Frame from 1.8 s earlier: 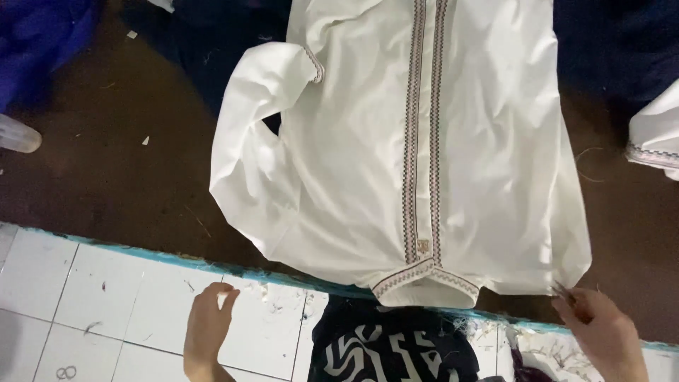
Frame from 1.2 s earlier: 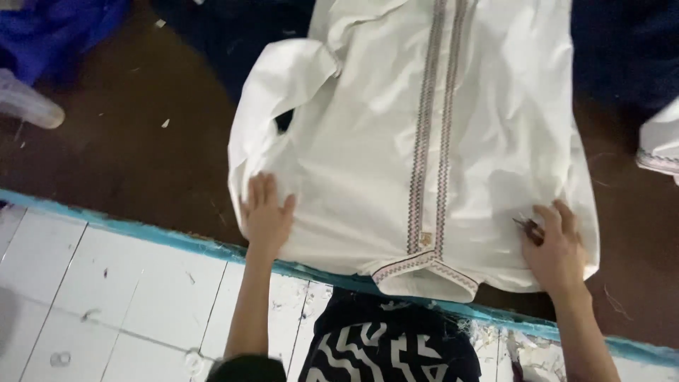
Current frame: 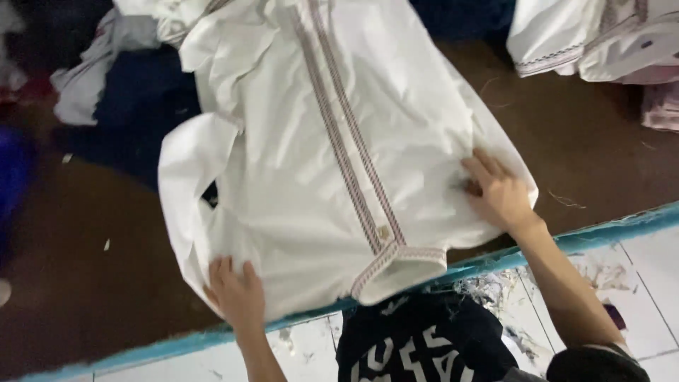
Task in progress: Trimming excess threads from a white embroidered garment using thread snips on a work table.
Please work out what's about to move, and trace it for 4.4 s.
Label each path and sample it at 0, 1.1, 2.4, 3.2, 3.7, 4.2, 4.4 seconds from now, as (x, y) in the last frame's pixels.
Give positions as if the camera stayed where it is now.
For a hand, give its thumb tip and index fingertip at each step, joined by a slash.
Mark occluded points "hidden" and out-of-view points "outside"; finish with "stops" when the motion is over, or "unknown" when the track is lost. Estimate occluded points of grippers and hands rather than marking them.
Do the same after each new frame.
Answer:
thread snips: (471, 187) (468, 68) (403, 157) (391, 170) stops
left hand: (246, 263)/(228, 259) (242, 266)/(228, 259) (367, 206)/(362, 183) (372, 205)/(366, 189) (366, 183)/(365, 179) stops
right hand: (465, 185)/(465, 162) (459, 65)/(482, 79) (402, 167)/(404, 144) (390, 178)/(390, 161) (393, 178)/(394, 163) stops

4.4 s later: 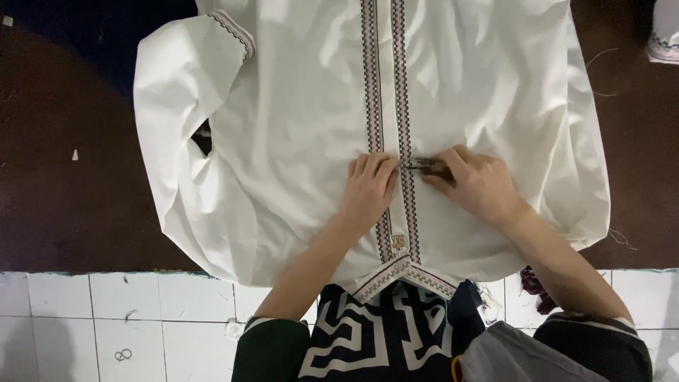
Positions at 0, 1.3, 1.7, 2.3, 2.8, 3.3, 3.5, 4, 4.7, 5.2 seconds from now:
white embroidered shirt: (384, 90) (387, 88) (386, 87) (384, 104) (383, 100) (390, 105) (395, 109) (387, 168) stops
thread snips: (429, 167) (422, 167) (419, 165) (428, 167) (425, 173) (426, 175) (430, 170) (416, 199) (441, 158) (441, 157)
left hand: (397, 171)/(398, 164) (397, 172)/(397, 165) (396, 172)/(397, 165) (396, 172)/(397, 165) (395, 172)/(397, 166) (396, 173)/(399, 166) (398, 173)/(398, 165) (338, 211)/(333, 210) (373, 213)/(374, 199) (384, 217)/(378, 222)
right hand: (429, 178)/(439, 159) (429, 172)/(435, 155) (426, 173)/(431, 153) (434, 172)/(438, 162) (425, 186)/(441, 172) (428, 187)/(441, 171) (425, 181)/(441, 166) (417, 206)/(415, 193) (437, 170)/(450, 149) (440, 165)/(451, 147)

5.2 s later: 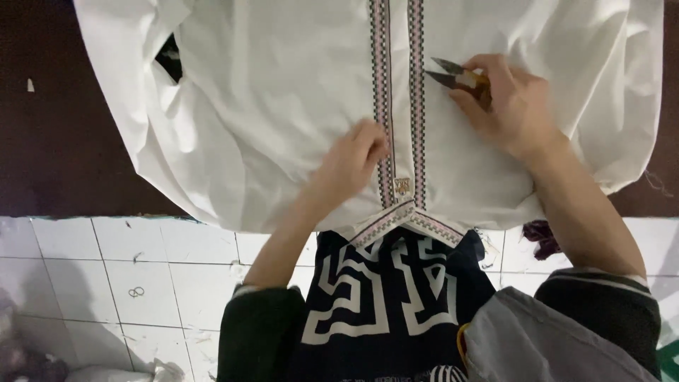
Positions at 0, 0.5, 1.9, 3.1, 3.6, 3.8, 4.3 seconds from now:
white embroidered shirt: (395, 58) (395, 58) (395, 58) outside outside outside outside
thread snips: (458, 79) (462, 75) outside outside outside outside outside
left hand: (387, 153)/(380, 159) (185, 265)/(165, 264) outside outside outside outside outside
right hand: (456, 90)/(473, 65) (461, 88)/(476, 63) outside outside outside outside outside

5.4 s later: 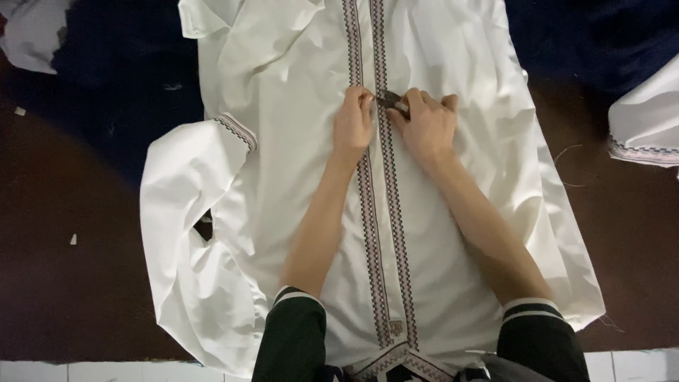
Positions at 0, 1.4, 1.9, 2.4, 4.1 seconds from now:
white embroidered shirt: (371, 149) (368, 152) (374, 146) (372, 159) (393, 237)
thread snips: (395, 102) (521, 114) (529, 112) (572, 84) hidden
left hand: (367, 97)/(367, 99) (187, 140)/(188, 137) (216, 138)/(194, 139) (182, 141)/(193, 141) (188, 333)/(191, 337)
right hand: (390, 111)/(407, 105) (514, 116)/(527, 111) (519, 110)/(538, 101) (538, 102)/(546, 111) (635, 283)/(648, 296)

